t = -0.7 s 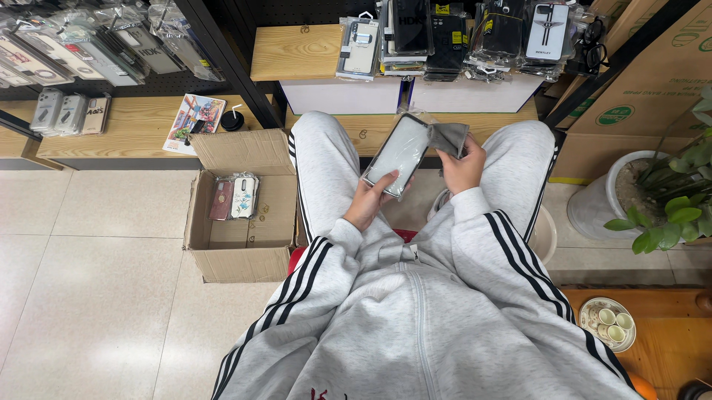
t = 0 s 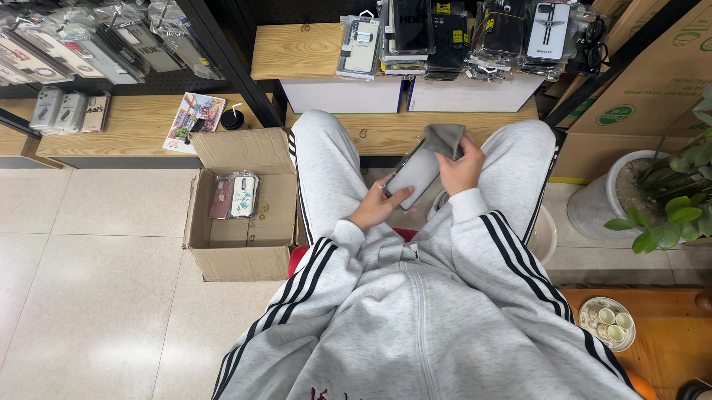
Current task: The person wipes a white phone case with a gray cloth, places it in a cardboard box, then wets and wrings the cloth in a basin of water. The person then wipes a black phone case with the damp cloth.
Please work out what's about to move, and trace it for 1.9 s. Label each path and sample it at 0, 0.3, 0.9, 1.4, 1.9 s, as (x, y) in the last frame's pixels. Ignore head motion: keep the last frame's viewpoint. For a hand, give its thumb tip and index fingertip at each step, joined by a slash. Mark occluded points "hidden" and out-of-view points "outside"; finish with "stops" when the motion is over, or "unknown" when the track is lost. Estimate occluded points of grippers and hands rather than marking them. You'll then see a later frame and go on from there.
white phone case in clear wrapper: (416, 174) (408, 170) (410, 172) (402, 156) (385, 145)
gray cloth: (444, 140) (411, 159) (431, 144) (442, 141) (420, 153)
left hand: (419, 193)/(421, 184) (412, 187)/(416, 179) (412, 190)/(417, 181) (407, 180)/(404, 167) (390, 161)/(386, 156)
right hand: (432, 148)/(443, 136) (408, 168)/(408, 154) (425, 154)/(428, 143) (431, 150)/(439, 139) (413, 167)/(415, 151)

